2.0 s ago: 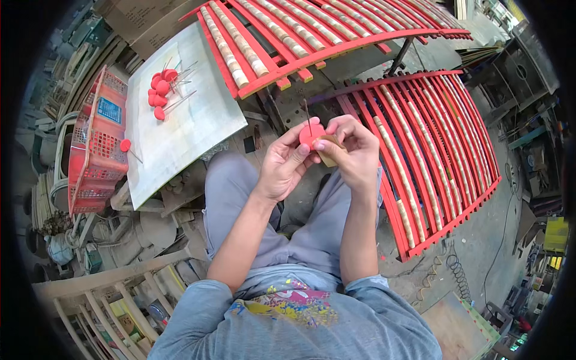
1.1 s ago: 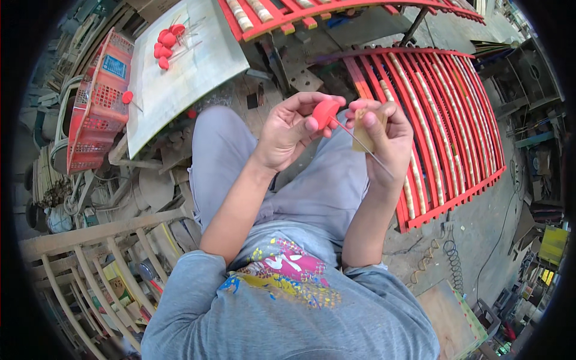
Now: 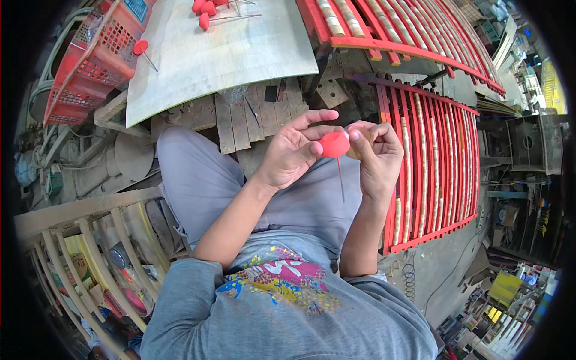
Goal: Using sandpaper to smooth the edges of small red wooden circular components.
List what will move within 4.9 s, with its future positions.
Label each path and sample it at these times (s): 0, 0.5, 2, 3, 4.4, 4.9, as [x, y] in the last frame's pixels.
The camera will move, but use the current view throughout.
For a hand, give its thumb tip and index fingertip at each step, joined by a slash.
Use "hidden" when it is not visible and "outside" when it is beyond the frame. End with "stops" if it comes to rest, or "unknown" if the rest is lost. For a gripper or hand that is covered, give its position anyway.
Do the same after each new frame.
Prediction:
red wooden knob on a thin stick: [334, 144] [289, 120] hidden hidden hidden hidden
red wooden knob on a red and green stick: hidden hidden hidden hidden [263, 36] [381, 137]
small folded tan sandpaper: [359, 144] hidden hidden hidden hidden [398, 159]
left hand: [318, 143]/[334, 112] [269, 128]/[285, 96] [182, 77]/[183, 71] [98, 38]/[100, 34] [167, 7]/outside [332, 127]/[341, 83]
right hand: [356, 133]/[371, 139] [322, 144]/[318, 148] [266, 31]/[258, 37] [291, 103]/[284, 106] [317, 72]/[319, 67] [393, 143]/[399, 138]

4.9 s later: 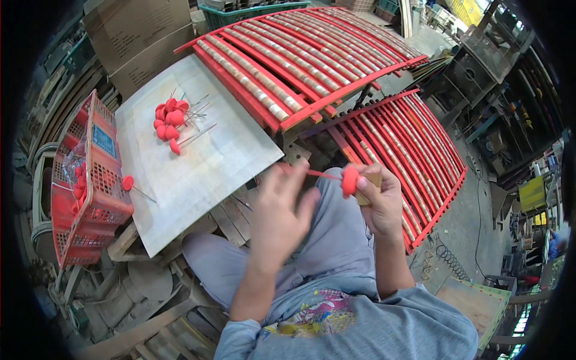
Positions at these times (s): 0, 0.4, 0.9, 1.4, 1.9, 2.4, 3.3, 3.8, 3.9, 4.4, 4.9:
red wooden knob on a red and green stick: [349, 181] [300, 190] [292, 176] [281, 144] [249, 141] [276, 146] [307, 158] [305, 163] [305, 165] [305, 174] [310, 158]
small folded tan sandpaper: [368, 188] [316, 184] [307, 174] [305, 134] [276, 140] [307, 144] [330, 153] [332, 161] [331, 160] [329, 176] [337, 161]
left hand: [314, 193]/[304, 161] [312, 196]/[307, 183] [299, 188]/[292, 168] [292, 160]/[281, 125] [254, 155]/[240, 132] [285, 163]/[269, 134] [321, 178]/[297, 142] [314, 170]/[296, 153] [312, 168]/[297, 157] [308, 175]/[297, 180] [318, 174]/[306, 145]
right hand: [359, 180]/[361, 174] [304, 186]/[311, 187] [296, 173]/[303, 175] [290, 137]/[297, 132] [265, 140]/[266, 139] [295, 148]/[300, 142] [319, 154]/[321, 146] [313, 165]/[320, 155] [312, 166]/[321, 157] [312, 181]/[319, 168] [317, 162]/[327, 154]

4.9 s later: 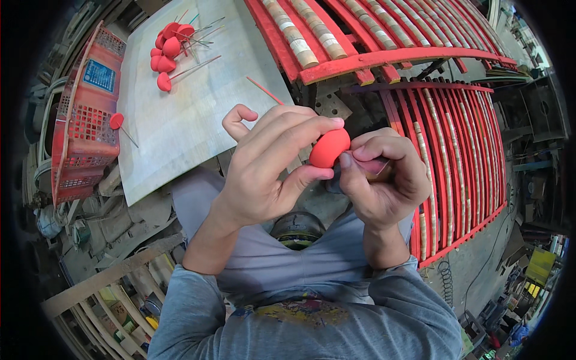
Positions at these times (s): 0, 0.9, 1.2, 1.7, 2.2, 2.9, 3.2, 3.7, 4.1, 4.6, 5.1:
red wooden knob on a red and green stick: [329, 148] [323, 143] [323, 145] [331, 151] [333, 152] [321, 142] [325, 145] [329, 147] [326, 146] [329, 154] [328, 169]
small folded tan sandpaper: [373, 168] [370, 160] [365, 163] [378, 160] [380, 159] [364, 148] [370, 143] [374, 148] [388, 163] [372, 169] [369, 176]
left hand: [334, 178]/[330, 123] [325, 165]/[323, 119] [316, 165]/[320, 119] [336, 179]/[333, 125] [339, 178]/[335, 123] [334, 169]/[317, 113] [336, 179]/[318, 119] [344, 183]/[326, 116] [344, 187]/[326, 115] [345, 194]/[333, 127] [322, 192]/[338, 145]
right hand: [341, 157]/[361, 151] [337, 149]/[354, 143] [331, 160]/[348, 150] [344, 153]/[360, 145] [348, 152]/[362, 143] [338, 149]/[350, 137] [362, 133]/[367, 123] [366, 148]/[378, 133] [366, 176]/[410, 127] [352, 175]/[351, 144] [356, 187]/[349, 157]

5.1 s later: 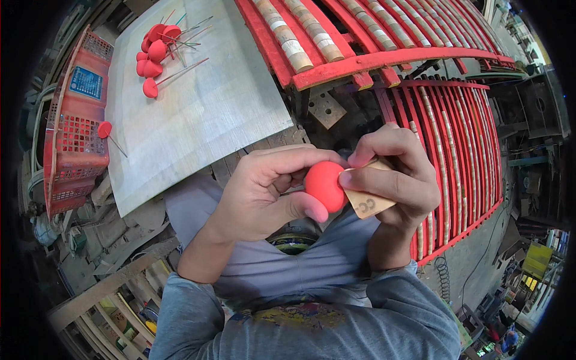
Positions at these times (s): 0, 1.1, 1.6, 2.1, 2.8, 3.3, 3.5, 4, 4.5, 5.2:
red wooden knob on a red and green stick: [325, 186] [326, 171] [330, 180] [329, 168] [332, 201] [333, 179] [335, 174] [334, 181] [336, 175] [328, 163]
small folded tan sandpaper: [368, 192] [365, 192] [375, 193] [388, 161] [374, 207] [366, 186] [368, 187] [384, 187] [392, 166] [377, 175]
left hand: [320, 217]/[334, 156] [336, 214]/[326, 141] [337, 237]/[333, 154] [340, 216]/[332, 142] [336, 217]/[331, 174] [317, 192]/[330, 154] [328, 197]/[336, 145] [338, 214]/[345, 154] [344, 215]/[334, 148] [336, 190]/[327, 132]
right hand: [354, 202]/[347, 172] [339, 205]/[339, 173] [347, 202]/[352, 170] [458, 191]/[370, 117] [365, 208]/[372, 181] [343, 192]/[361, 173] [341, 193]/[364, 178] [354, 182]/[377, 177] [354, 173]/[377, 172] [341, 170]/[360, 169]

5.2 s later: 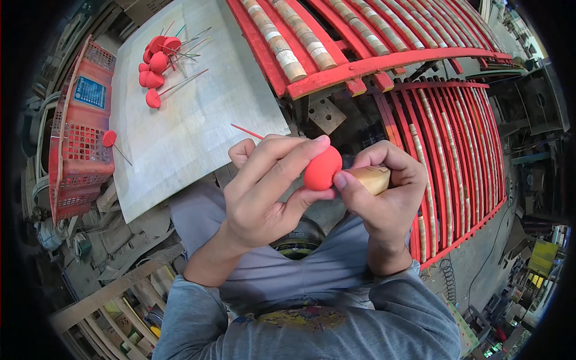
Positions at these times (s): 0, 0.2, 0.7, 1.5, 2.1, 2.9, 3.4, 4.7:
red wooden knob on a red and green stick: [322, 168] [326, 175] [326, 174] [324, 171] [329, 173] [341, 170] [332, 176] [332, 178]
small folded tan sandpaper: [370, 179] [375, 181] [374, 179] [369, 185] [376, 179] [376, 170] [358, 184] [369, 185]
left hand: [331, 194]/[320, 139] [335, 207]/[327, 146] [336, 207]/[326, 144] [333, 204]/[324, 141] [339, 206]/[332, 144] [338, 204]/[330, 150] [325, 195]/[314, 137] [326, 195]/[330, 163]
right hand: [335, 175]/[354, 173] [339, 173]/[358, 172] [339, 175]/[355, 169] [332, 188]/[349, 181] [342, 180]/[359, 177] [354, 187]/[374, 170] [337, 194]/[370, 179] [346, 194]/[383, 184]

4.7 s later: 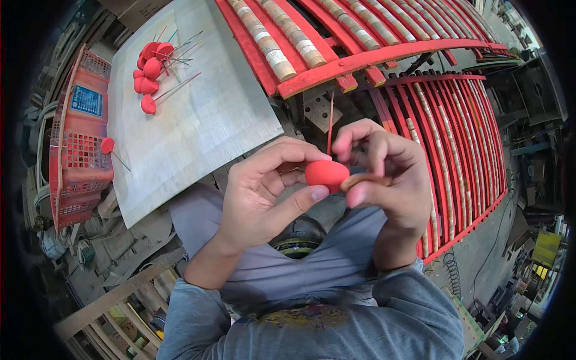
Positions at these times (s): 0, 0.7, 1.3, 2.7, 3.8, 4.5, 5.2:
red wooden knob on a red and green stick: [327, 175] [333, 173] [331, 169] [330, 166] [341, 174] [337, 163] [335, 162]
small folded tan sandpaper: [364, 181] [352, 183] [364, 186] [361, 179] [382, 182] [370, 178] [367, 180]
left hand: [321, 193]/[324, 160] [326, 189]/[326, 158] [327, 189]/[322, 153] [325, 182]/[325, 154] [334, 195]/[335, 158] [335, 180]/[333, 148] [332, 181]/[329, 150]
right hand: [340, 191]/[378, 180] [336, 200]/[370, 185] [350, 179]/[385, 173] [347, 172]/[373, 166] [367, 180]/[395, 166] [358, 164]/[384, 158] [355, 169]/[378, 160]

